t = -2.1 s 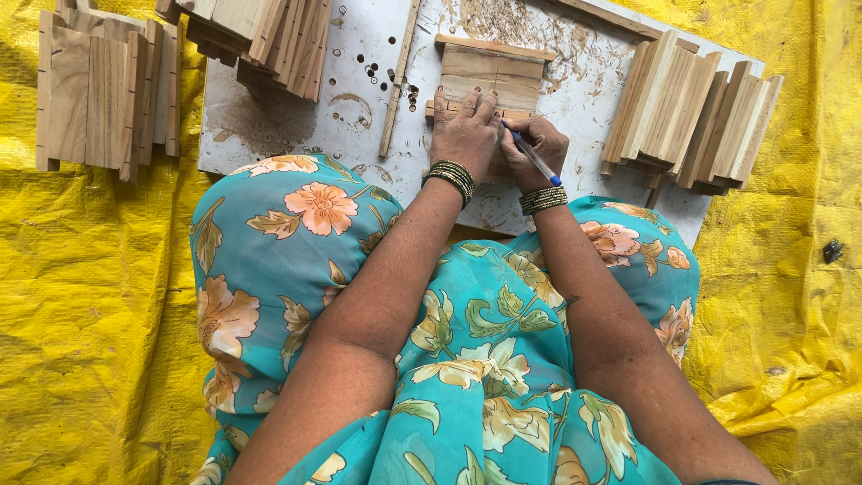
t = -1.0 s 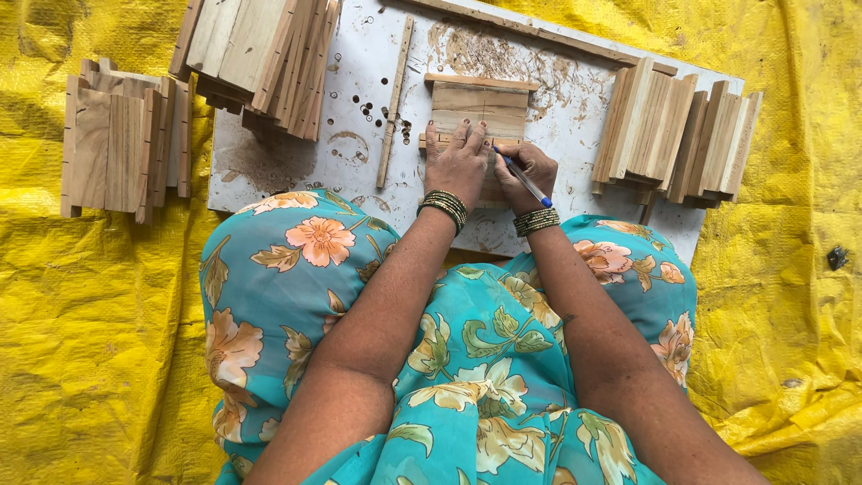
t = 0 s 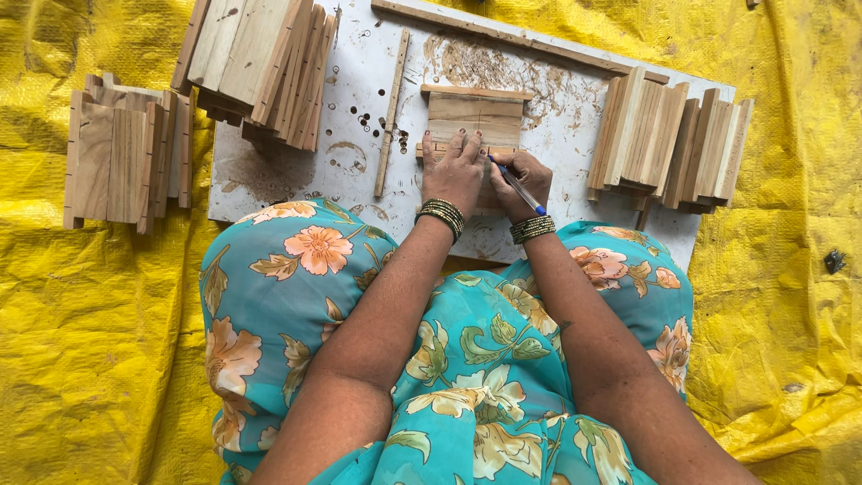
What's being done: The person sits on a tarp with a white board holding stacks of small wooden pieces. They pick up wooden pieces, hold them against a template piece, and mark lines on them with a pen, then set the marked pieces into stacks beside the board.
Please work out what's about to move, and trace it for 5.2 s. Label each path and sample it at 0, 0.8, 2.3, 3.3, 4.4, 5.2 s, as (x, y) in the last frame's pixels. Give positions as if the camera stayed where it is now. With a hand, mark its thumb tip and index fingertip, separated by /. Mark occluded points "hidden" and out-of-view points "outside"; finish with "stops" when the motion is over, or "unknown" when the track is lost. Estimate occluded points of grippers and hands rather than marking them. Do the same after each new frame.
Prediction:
ballpoint pen with blue cap: (517, 187) (532, 167) (494, 190) (490, 195) (490, 190) (490, 186)
small wooden panel with edge strips: (481, 182) (460, 178) (464, 187) hidden (465, 187) (465, 183)
left hand: (473, 169)/(482, 150) (414, 165)/(422, 144) (443, 173)/(458, 155) unknown
right hand: (490, 162)/(495, 155) (501, 133)/(499, 127) (465, 165)/(471, 159) (464, 168)/(470, 163) (464, 166)/(469, 160) (456, 164)/(460, 159)

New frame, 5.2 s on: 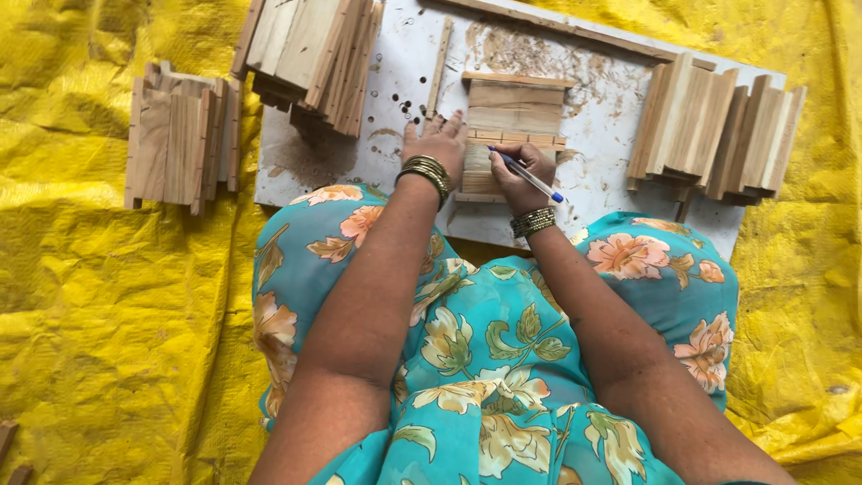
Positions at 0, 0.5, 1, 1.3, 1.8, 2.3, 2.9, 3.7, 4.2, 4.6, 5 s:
ballpoint pen with blue cap: (527, 175) (516, 172) (513, 174) (511, 174) (508, 174) (508, 174) (510, 175) (508, 177) (622, 168) (587, 183) (587, 185)
left hand: (454, 163)/(465, 127) (459, 158)/(471, 138) (459, 158)/(469, 138) (459, 158)/(470, 138) (455, 166)/(469, 139) (458, 158)/(469, 137) (458, 156)/(469, 139) (457, 164)/(468, 141) (442, 124)/(444, 114) (454, 146)/(459, 133) (459, 135)/(464, 132)
right hand: (493, 153)/(497, 148) (484, 147)/(488, 143) (482, 148)/(485, 142) (481, 149)/(484, 144) (479, 147)/(483, 143) (479, 148)/(484, 143) (479, 147)/(484, 142) (477, 149)/(482, 145) (604, 130)/(597, 126) (563, 154)/(549, 155) (563, 155)/(548, 157)

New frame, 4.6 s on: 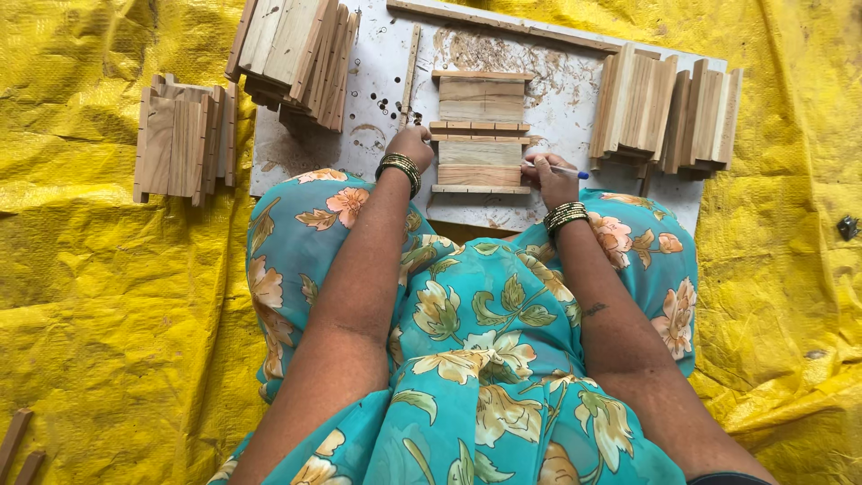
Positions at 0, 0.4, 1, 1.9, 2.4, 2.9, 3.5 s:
ballpoint pen with blue cap: (556, 170) (556, 171) (561, 171) (587, 168) (585, 181) (644, 173) (584, 127)
small wooden panel with edge strips: (480, 163) (478, 162) (482, 163) (154, 137) stops
left hand: (431, 142)/(436, 130) (436, 131)/(440, 129) (446, 117)/(434, 122) (81, 163)/(79, 162) (122, 145)/(112, 142) (99, 182)/(94, 167) (294, 123)/(295, 109)
right hand: (532, 144)/(520, 146) (532, 145)/(520, 148) (535, 145)/(524, 145) (563, 142)/(551, 136) (563, 151)/(551, 145) (644, 122)/(661, 119) (569, 125)/(628, 110)

